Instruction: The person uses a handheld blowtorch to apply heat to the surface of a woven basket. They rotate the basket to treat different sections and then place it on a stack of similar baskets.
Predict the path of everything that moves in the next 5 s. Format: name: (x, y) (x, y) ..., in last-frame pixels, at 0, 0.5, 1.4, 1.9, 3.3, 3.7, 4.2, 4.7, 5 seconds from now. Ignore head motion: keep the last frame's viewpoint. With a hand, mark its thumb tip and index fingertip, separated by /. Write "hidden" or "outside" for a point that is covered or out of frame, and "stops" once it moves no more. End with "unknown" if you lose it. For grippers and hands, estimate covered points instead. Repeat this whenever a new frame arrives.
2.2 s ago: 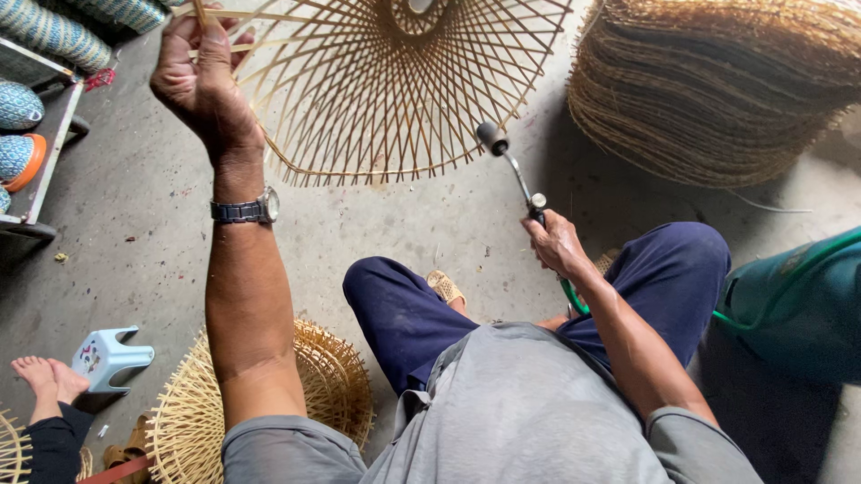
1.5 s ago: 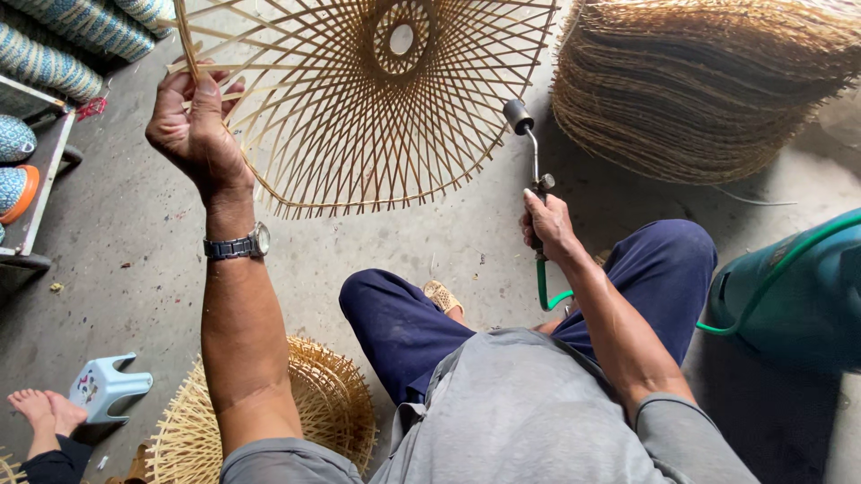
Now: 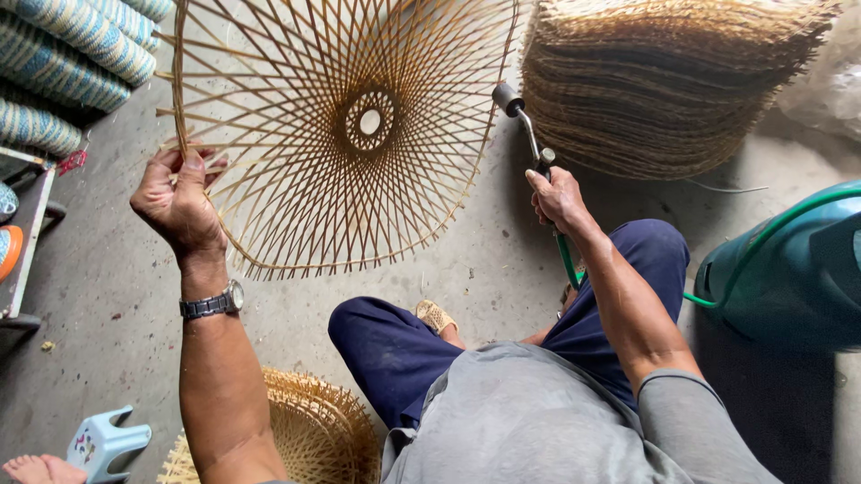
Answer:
woven bamboo basket: (363, 121) (362, 126) (377, 127) (373, 122) (353, 101) (363, 136) (378, 205) (425, 219) (471, 178)
handheld blowtorch with green hose: (537, 151) (547, 118) (552, 91) (487, 88) (482, 182) (499, 141) (552, 86) (501, 177) (483, 197)
left hand: (193, 149)/(196, 140) (201, 153)/(204, 144) (223, 142)/(225, 132) (229, 137)/(232, 128) (172, 69)/(176, 61) (233, 107)/(233, 93) (330, 134)/(339, 131) (383, 163)/(372, 144) (432, 220)/(437, 206)
right hand: (527, 170)/(536, 186) (533, 145)/(540, 160) (538, 128)/(540, 145) (485, 130)/(487, 140) (481, 209)/(492, 221) (503, 188)/(502, 189) (530, 121)/(537, 114) (492, 214)/(487, 213) (475, 228)/(473, 226)

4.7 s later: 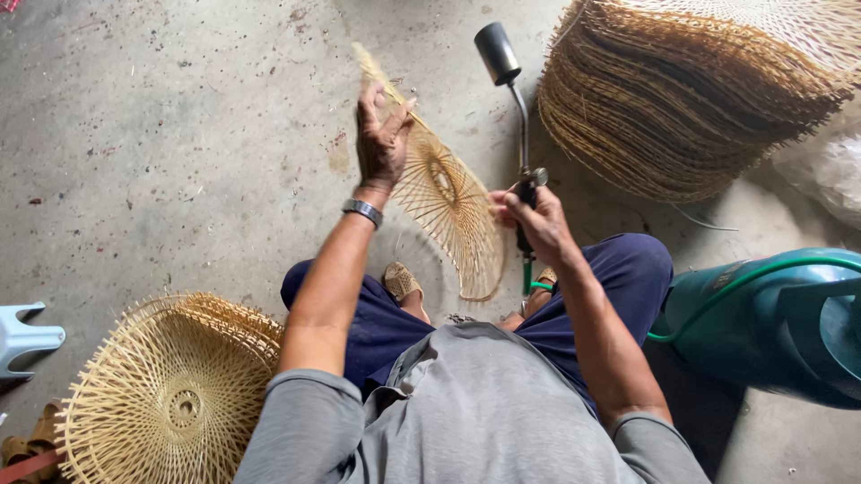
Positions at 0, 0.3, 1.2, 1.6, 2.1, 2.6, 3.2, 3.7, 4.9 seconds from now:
woven bamboo basket: (441, 186) (492, 156) (418, 153) (363, 146) (348, 158) (354, 134) (346, 136) (316, 116) (297, 92)
handheld blowtorch with green hose: (525, 161) (502, 177) (582, 165) (508, 141) (484, 125) (495, 137) (554, 135) (558, 142) (516, 131)
left hand: (412, 119)/(406, 96) (445, 189)/(449, 178) (370, 89)/(372, 94) (309, 71)/(302, 68) (292, 72)/(287, 72) (261, 63)/(258, 60) (191, 67)/(187, 64) (85, 62)/(79, 49) (1, 32)/(12, 34)
right hand: (508, 195)/(501, 194) (488, 206)/(484, 204) (569, 193)/(569, 205) (506, 165)/(514, 183) (485, 153)/(503, 170) (501, 163)/(512, 175) (551, 154)/(563, 179) (555, 160)/(562, 185) (523, 155)/(531, 173)

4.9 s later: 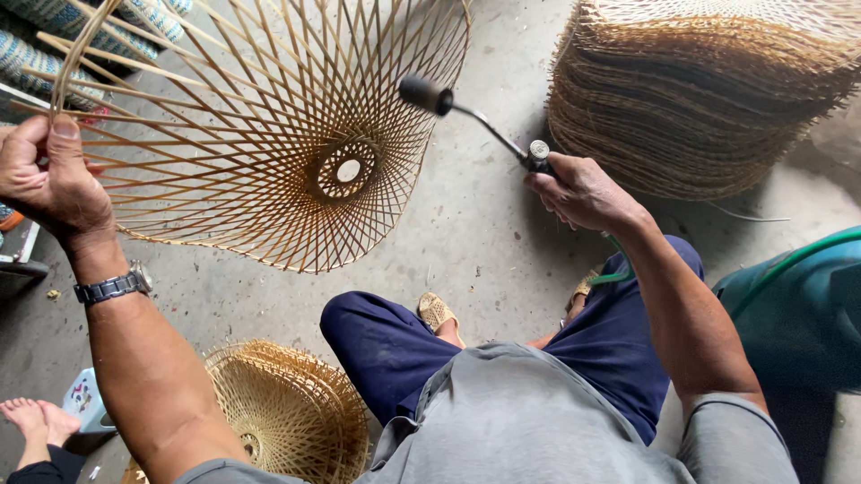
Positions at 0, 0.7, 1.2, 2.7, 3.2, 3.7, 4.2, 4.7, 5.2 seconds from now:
woven bamboo basket: (312, 141) (305, 137) (307, 139) (296, 120) (277, 117) (267, 116) (256, 99) (282, 108) (303, 124)
handheld blowtorch with green hose: (519, 152) (501, 127) (505, 138) (534, 51) (530, 128) (515, 193) (491, 201) (494, 186) (491, 169)
left hand: (66, 131)/(75, 130) (56, 136)/(64, 135) (65, 146)/(71, 144) (24, 181)/(33, 180) outside/(7, 205) outside/(12, 198) outside/(12, 201) (16, 191)/(33, 188) (57, 181)/(71, 182)
right hand: (529, 175)/(540, 191) (504, 156)/(536, 158) (518, 160)/(516, 168) (540, 81)/(552, 109) (533, 151)/(543, 173) (522, 209)/(537, 229) (493, 221)/(509, 239) (498, 207)/(513, 225) (500, 187)/(514, 206)

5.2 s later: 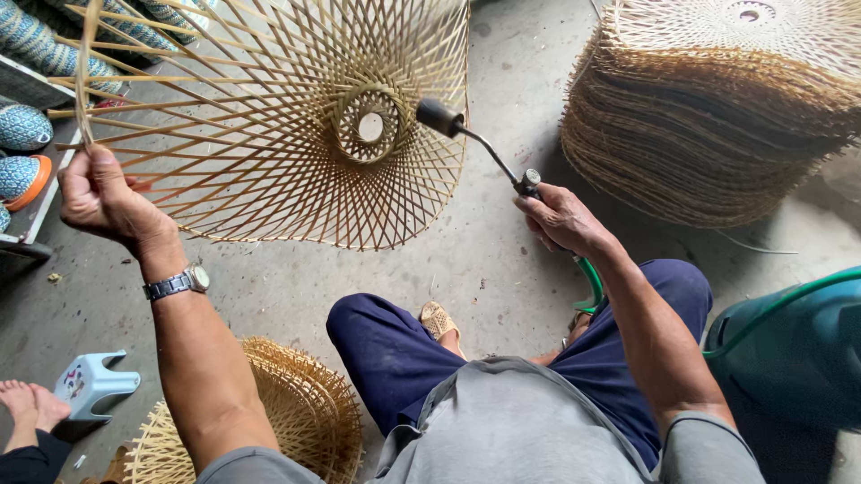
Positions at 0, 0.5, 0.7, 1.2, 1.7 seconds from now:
woven bamboo basket: (334, 118) (348, 121) (354, 124) (364, 129) (386, 135)
handheld blowtorch with green hose: (513, 177) (516, 171) (524, 149) (519, 200) (532, 131)
left hand: (96, 147)/(108, 150) (145, 141)/(154, 149) (153, 143)/(163, 152) (175, 142)/(182, 148) (207, 136)/(209, 140)
right hand: (519, 195)/(531, 215) (518, 189)/(532, 209) (523, 171)/(537, 192) (529, 216)/(537, 231) (535, 154)/(548, 173)

